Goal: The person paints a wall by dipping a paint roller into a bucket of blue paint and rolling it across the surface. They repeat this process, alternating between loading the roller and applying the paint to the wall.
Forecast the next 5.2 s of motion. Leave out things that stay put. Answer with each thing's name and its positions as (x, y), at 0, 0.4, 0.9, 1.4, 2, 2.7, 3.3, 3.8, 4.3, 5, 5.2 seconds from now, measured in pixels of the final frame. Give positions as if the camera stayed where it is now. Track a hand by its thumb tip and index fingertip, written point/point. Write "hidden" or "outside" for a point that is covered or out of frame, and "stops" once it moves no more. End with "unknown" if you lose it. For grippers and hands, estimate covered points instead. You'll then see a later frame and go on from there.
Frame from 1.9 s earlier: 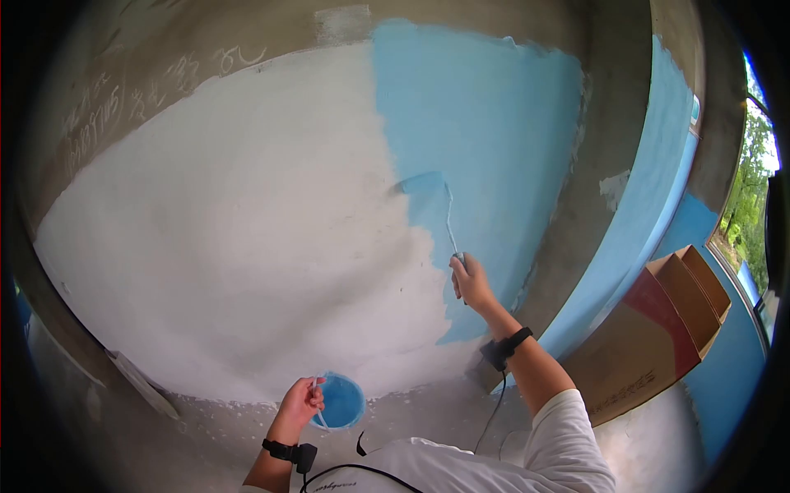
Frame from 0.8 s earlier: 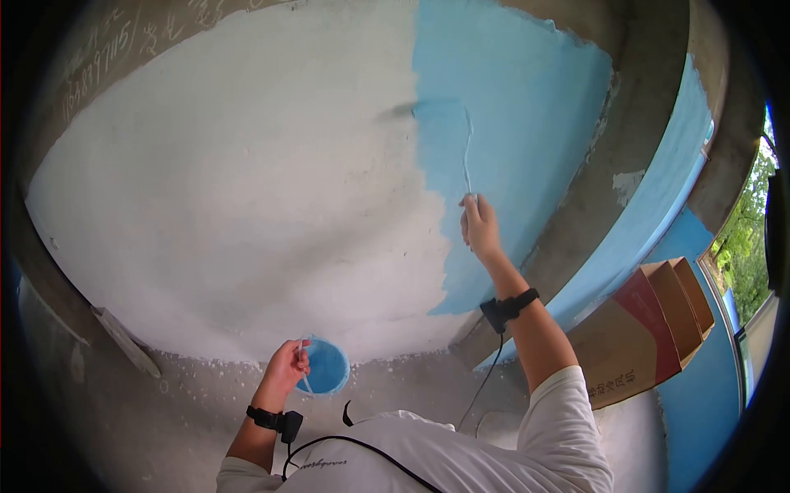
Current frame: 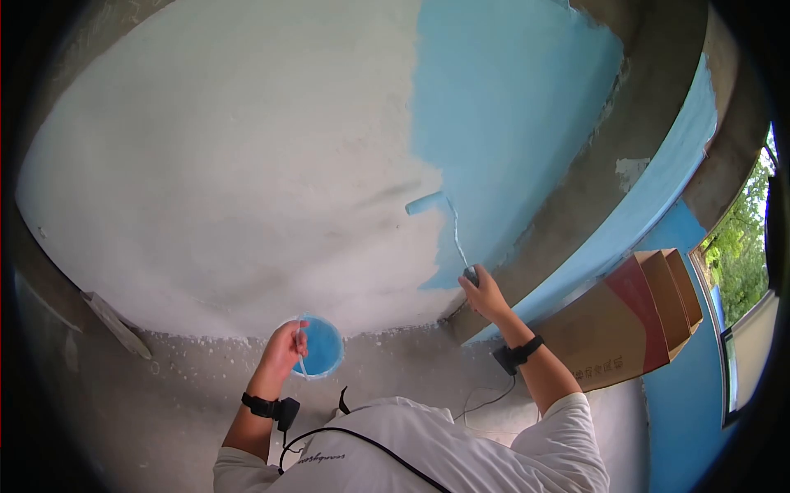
small paint roller: (454, 222) (399, 313) (388, 337) (370, 343) (383, 362) (358, 360) (367, 362) (385, 364) (402, 330) (412, 331) (408, 334)
blue paint bucket: (315, 346) (334, 333) (352, 332) (357, 344) (363, 369) (333, 362) (330, 363) (350, 356) (378, 333) (393, 327) (389, 325)
left hand: (296, 324)/(306, 326) (317, 321)/(328, 321) (332, 320)/(344, 324) (347, 332)/(359, 334) (365, 345)/(373, 346) (335, 344)/(337, 346) (333, 347)/(336, 344) (347, 336)/(347, 335) (361, 313)/(368, 315) (365, 302)/(373, 303) (361, 300)/(371, 299)
right hand: (463, 274)/(466, 280) (446, 354)/(447, 343) (438, 367)/(439, 358) (397, 362)/(396, 360) (406, 359)/(409, 359) (377, 355)/(385, 353) (380, 358)/(398, 360) (405, 359)/(414, 373) (443, 355)/(448, 352) (446, 374)/(446, 358) (445, 373)/(445, 356)

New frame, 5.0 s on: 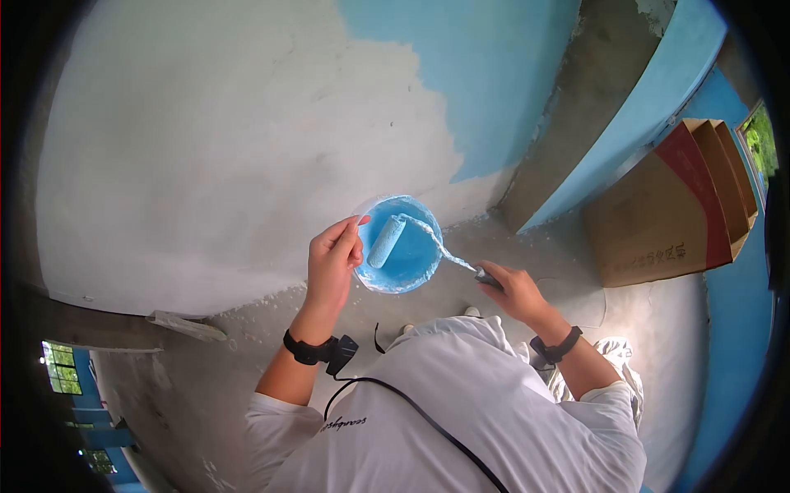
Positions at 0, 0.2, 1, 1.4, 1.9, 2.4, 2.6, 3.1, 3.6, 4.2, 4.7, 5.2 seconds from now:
blue paint bucket: (397, 244) (395, 243) (391, 243) (388, 239) (389, 240) (389, 241) (385, 240) (389, 239) (387, 240) (382, 241) (385, 239) (379, 244)
left hand: (354, 224)/(368, 220) (351, 221)/(366, 216) (342, 225)/(358, 222) (339, 227)/(354, 222) (336, 224)/(351, 219) (340, 222)/(355, 218) (344, 226)/(359, 220) (339, 223)/(354, 217) (345, 225)/(358, 219) (344, 227)/(358, 222) (340, 221)/(354, 216) (329, 228)/(344, 222)
right hand: (482, 286)/(480, 266) (481, 284)/(478, 264) (470, 283)/(482, 282) (471, 283)/(481, 282) (467, 285)/(476, 287) (466, 284)/(476, 288) (469, 283)/(480, 284) (468, 283)/(479, 286) (470, 288)/(483, 288) (470, 285)/(483, 287) (472, 288)/(483, 289) (476, 288)/(483, 293)

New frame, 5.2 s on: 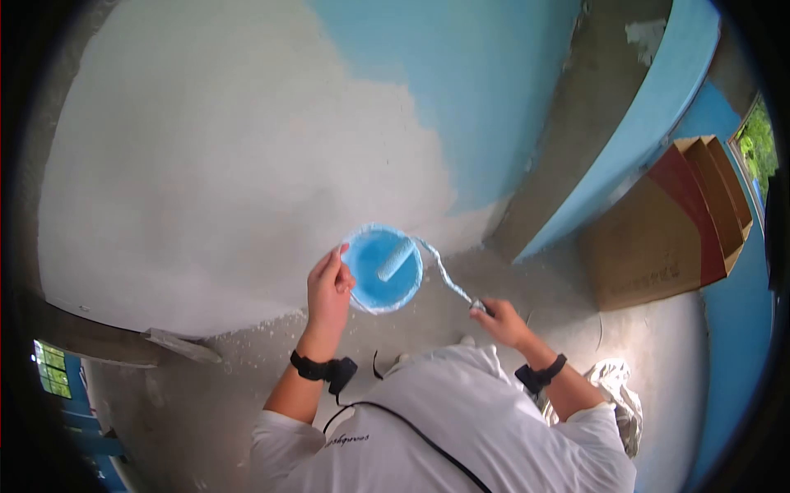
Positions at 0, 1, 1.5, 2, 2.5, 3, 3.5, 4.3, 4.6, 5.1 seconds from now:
small paint roller: (436, 261) (437, 89) (435, 125) (428, 105) (441, 107) (455, 141) (456, 100) (464, 112) (466, 155) (474, 134)
blue paint bucket: (381, 269) (337, 277) (313, 351) (319, 394) (315, 392) (317, 390) (317, 391) (321, 389) stops
left hand: (335, 252)/(348, 247) (298, 272)/(307, 268) (293, 346)/(296, 346) (290, 386)/(297, 385) (307, 398)/(303, 393) (288, 388)/(296, 387) (289, 388)/(297, 388) (290, 389)/(298, 389) (298, 389)/(303, 391) (303, 391)/(307, 390)
right hand: (473, 311)/(480, 317) (446, 145)/(445, 164) (448, 179)/(448, 196) (436, 163)/(430, 179) (450, 164)/(448, 180) (462, 191)/(461, 205) (465, 155)/(464, 172) (472, 163)/(468, 179) (474, 197)/(473, 212) (480, 181)/(476, 198)

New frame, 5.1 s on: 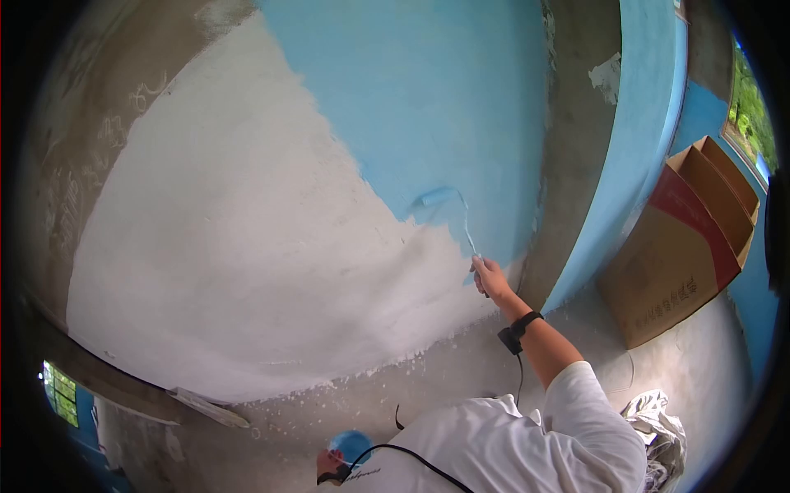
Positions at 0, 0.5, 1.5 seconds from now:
small paint roller: (465, 216) (470, 249) (444, 247)
right hand: (475, 257)/(474, 272) (480, 280)/(481, 293) (456, 283)/(457, 294)

